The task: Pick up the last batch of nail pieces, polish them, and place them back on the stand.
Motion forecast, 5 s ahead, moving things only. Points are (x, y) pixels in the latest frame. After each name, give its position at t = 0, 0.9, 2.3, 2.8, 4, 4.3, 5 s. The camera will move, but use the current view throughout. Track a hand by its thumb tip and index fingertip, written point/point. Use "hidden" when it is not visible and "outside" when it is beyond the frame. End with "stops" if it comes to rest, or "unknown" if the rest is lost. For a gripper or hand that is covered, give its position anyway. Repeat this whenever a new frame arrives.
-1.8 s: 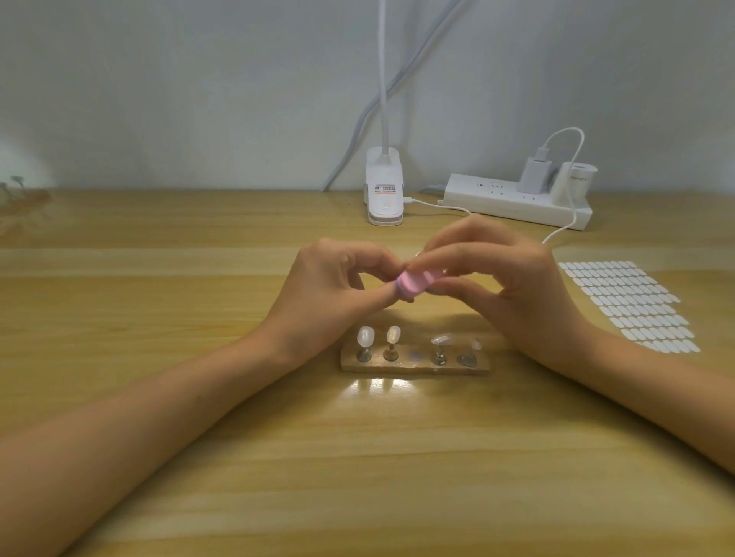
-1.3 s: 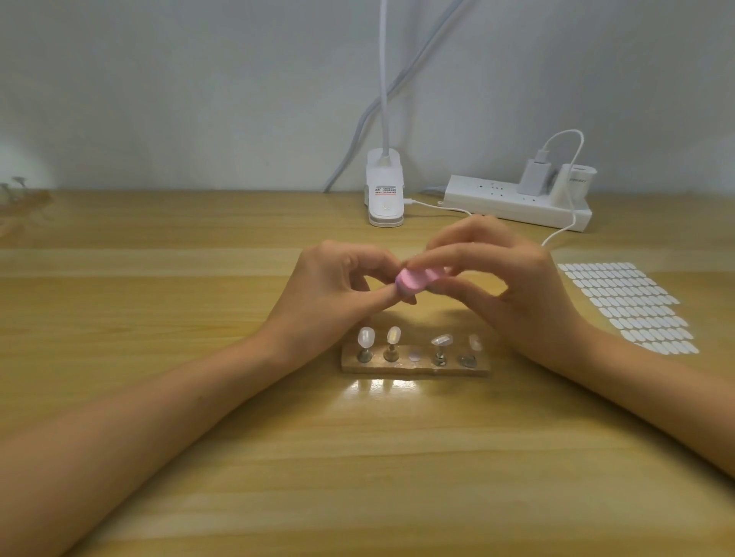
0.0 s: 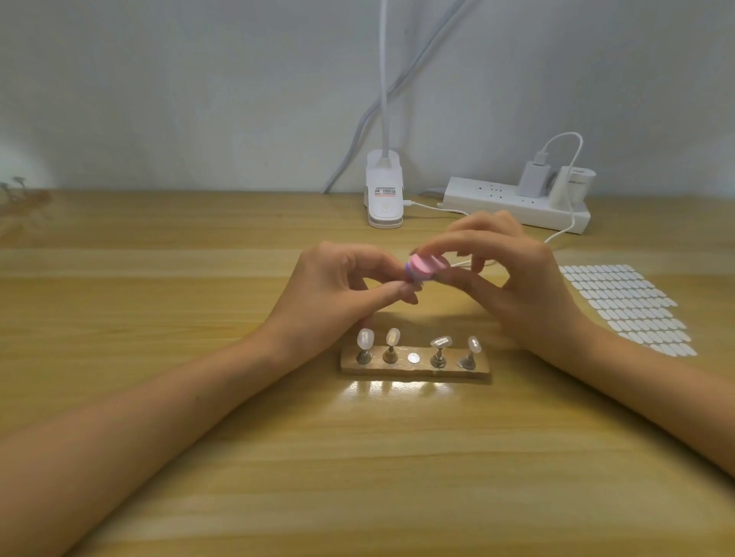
pink and purple nail buffer: (426, 266) (425, 260) (426, 269) (424, 274) (429, 263) (421, 280) (440, 245)
right hand: (432, 270)/(417, 257) (433, 264)/(418, 250) (434, 266)/(416, 251) (430, 272)/(413, 255) (433, 270)/(421, 253) (427, 278)/(415, 261) (445, 248)/(433, 238)

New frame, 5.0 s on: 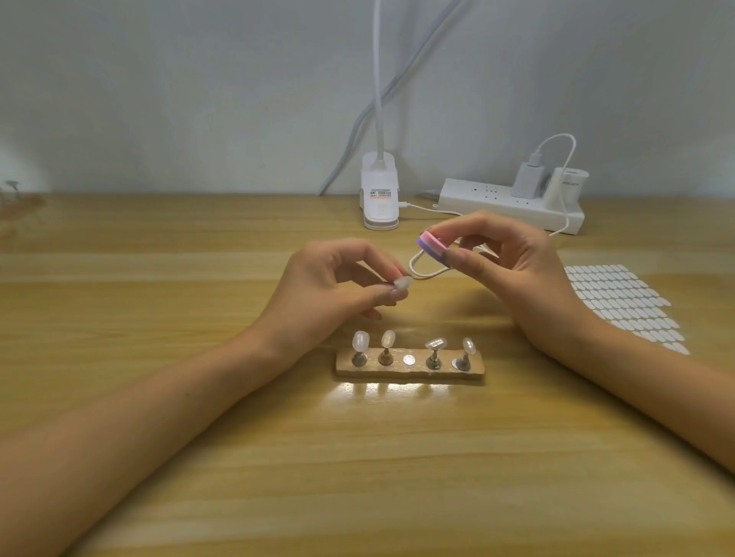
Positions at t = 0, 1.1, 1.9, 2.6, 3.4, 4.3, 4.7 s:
pink and purple nail buffer: (434, 247) (407, 293) (415, 276) (408, 284) (446, 282) (434, 279) (434, 279)
metal nail tip holder: (400, 286) hidden hidden hidden (399, 266) (367, 271) (386, 277)
left hand: (404, 293)/(396, 292) (398, 281)/(397, 278) (406, 283)/(400, 278) (410, 281)/(401, 276) (395, 273)/(391, 268) (397, 279)/(381, 278) (392, 295)/(396, 280)
right hand: (439, 250)/(428, 240) (412, 291)/(403, 270) (417, 280)/(411, 256) (415, 282)/(403, 254) (437, 291)/(423, 269) (431, 315)/(428, 310) (425, 304)/(408, 293)

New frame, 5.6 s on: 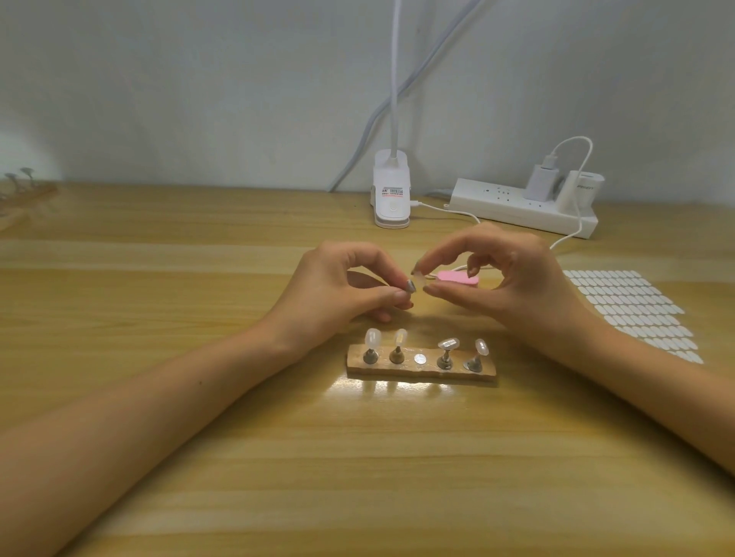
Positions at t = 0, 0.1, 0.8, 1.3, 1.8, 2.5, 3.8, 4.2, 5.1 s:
pink and purple nail buffer: (457, 278) (457, 278) (457, 278) (457, 278) (457, 278) (455, 280) (418, 284) (438, 259) hidden
translucent nail tip: (418, 279) (417, 280) (414, 288) (412, 287) (416, 289) (410, 271) hidden (415, 330) hidden
left hand: (405, 300)/(403, 293) (405, 300)/(404, 293) (410, 306)/(408, 296) (410, 305)/(407, 296) (414, 305)/(415, 296) (405, 285)/(407, 279) (416, 287)/(405, 289) (413, 287)/(406, 283) (408, 289)/(397, 283)
right hand: (427, 288)/(422, 271) (426, 289)/(420, 272) (420, 294)/(416, 281) (415, 294)/(413, 281) (414, 286)/(418, 279) (452, 286)/(451, 265) (419, 287)/(409, 263) (441, 260)/(433, 234) (416, 322)/(419, 318)

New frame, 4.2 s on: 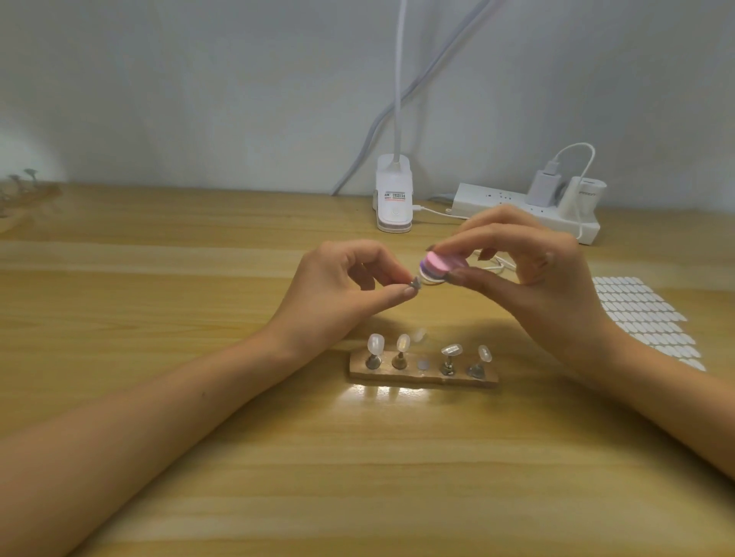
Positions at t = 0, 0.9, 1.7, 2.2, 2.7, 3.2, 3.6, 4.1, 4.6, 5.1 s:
pink and purple nail buffer: (442, 265) hidden (444, 296) (444, 296) (444, 296) (444, 296) (458, 297) (464, 277) (463, 238) (446, 262)
metal nail tip holder: (415, 283) (404, 280) (408, 268) (411, 281) (413, 281) (422, 297) (430, 354) (427, 360) stops
translucent nail tip: (418, 335) hidden (419, 282) (434, 264) (417, 277) (422, 290) (428, 345) stops
nail tip on metal holder: (449, 358) (449, 358) (449, 358) (449, 358) (449, 358) (449, 358) (449, 358) (453, 360) (423, 270) (428, 270)
left hand: (416, 293)/(409, 288) (411, 294)/(400, 288) (416, 286)/(411, 277) (419, 297)/(412, 288) (425, 300)/(411, 292) (439, 314)/(422, 294) (451, 373)/(441, 354) (470, 367)/(455, 355) (430, 281)/(425, 274) (446, 275)/(425, 280)
right hand: (445, 266)/(436, 240) (419, 327)/(422, 323) (418, 284)/(410, 273) (436, 274)/(436, 261) (419, 288)/(417, 273) (449, 274)/(435, 257) (444, 304)/(444, 297) (470, 285)/(452, 269) (460, 252)/(450, 226) (444, 272)/(437, 238)

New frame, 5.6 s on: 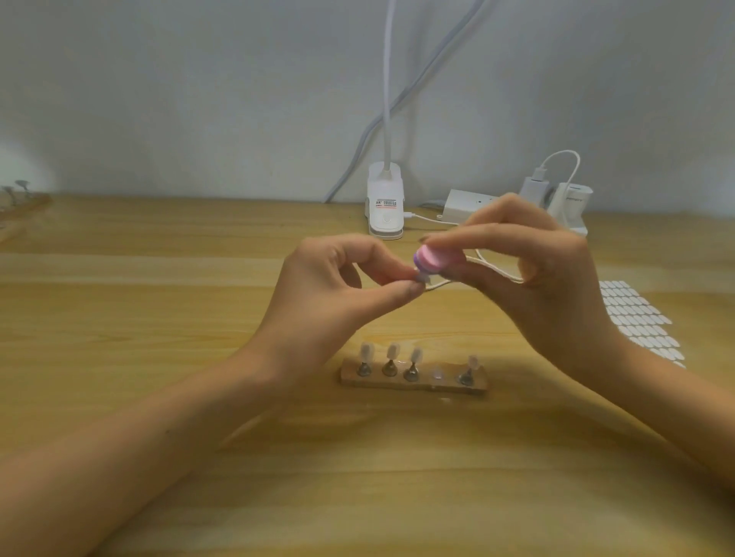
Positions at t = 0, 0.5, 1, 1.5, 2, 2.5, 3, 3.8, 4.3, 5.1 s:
pink and purple nail buffer: (438, 257) (463, 226) (428, 269) (435, 266) (436, 267) (435, 283) (430, 296) (461, 243) (436, 279) (438, 274)
nail tip on metal holder: (421, 279) (409, 262) hidden hidden hidden hidden hidden (410, 275) (412, 277) (415, 280)
left hand: (433, 288)/(415, 288) (415, 276)/(415, 275) (428, 275)/(434, 289) (429, 283)/(435, 296) (433, 282)/(438, 295) (432, 284)/(436, 294) (434, 284)/(440, 294) (417, 290)/(422, 279) (427, 301)/(420, 291) (435, 285)/(421, 291)
right hand: (433, 273)/(428, 241) (459, 242)/(460, 210) (431, 274)/(424, 238) (436, 276)/(428, 239) (438, 274)/(429, 240) (437, 281)/(429, 248) (436, 290)/(428, 253) (464, 252)/(462, 218) (435, 286)/(428, 247) (441, 278)/(434, 240)

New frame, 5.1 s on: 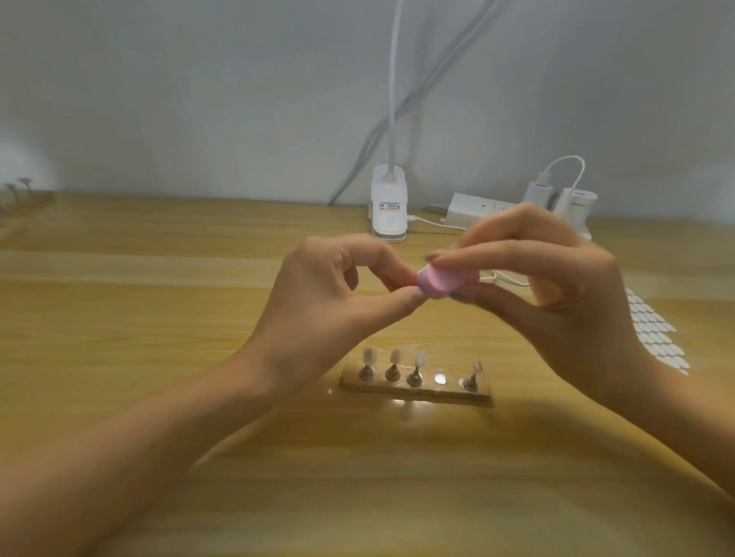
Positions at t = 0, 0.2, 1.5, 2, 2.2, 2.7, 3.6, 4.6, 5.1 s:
pink and purple nail buffer: (446, 279) (458, 262) (443, 273) (430, 291) (424, 310) (423, 307) (467, 261) (466, 266) (435, 299)
nail tip on metal holder: (420, 284) (421, 284) (414, 293) (424, 313) hidden hidden (445, 364) (438, 365) (438, 365)
nail tip on metal holder: (473, 377) (473, 377) (473, 377) (473, 377) (473, 377) (473, 377) (473, 377) (421, 291) hidden
left hand: (441, 290)/(427, 295) (427, 292)/(423, 297) (435, 312)/(428, 298) (447, 328)/(443, 296) (443, 327)/(434, 298) (447, 329)/(433, 301) (468, 379)/(453, 369) (431, 303)/(418, 295) (419, 305)/(424, 304)
right hand: (447, 283)/(440, 245) (452, 272)/(448, 237) (445, 279)/(436, 249) (436, 295)/(422, 262) (431, 306)/(415, 275) (433, 303)/(417, 274) (468, 265)/(457, 241) (469, 273)/(464, 235) (438, 305)/(428, 278)

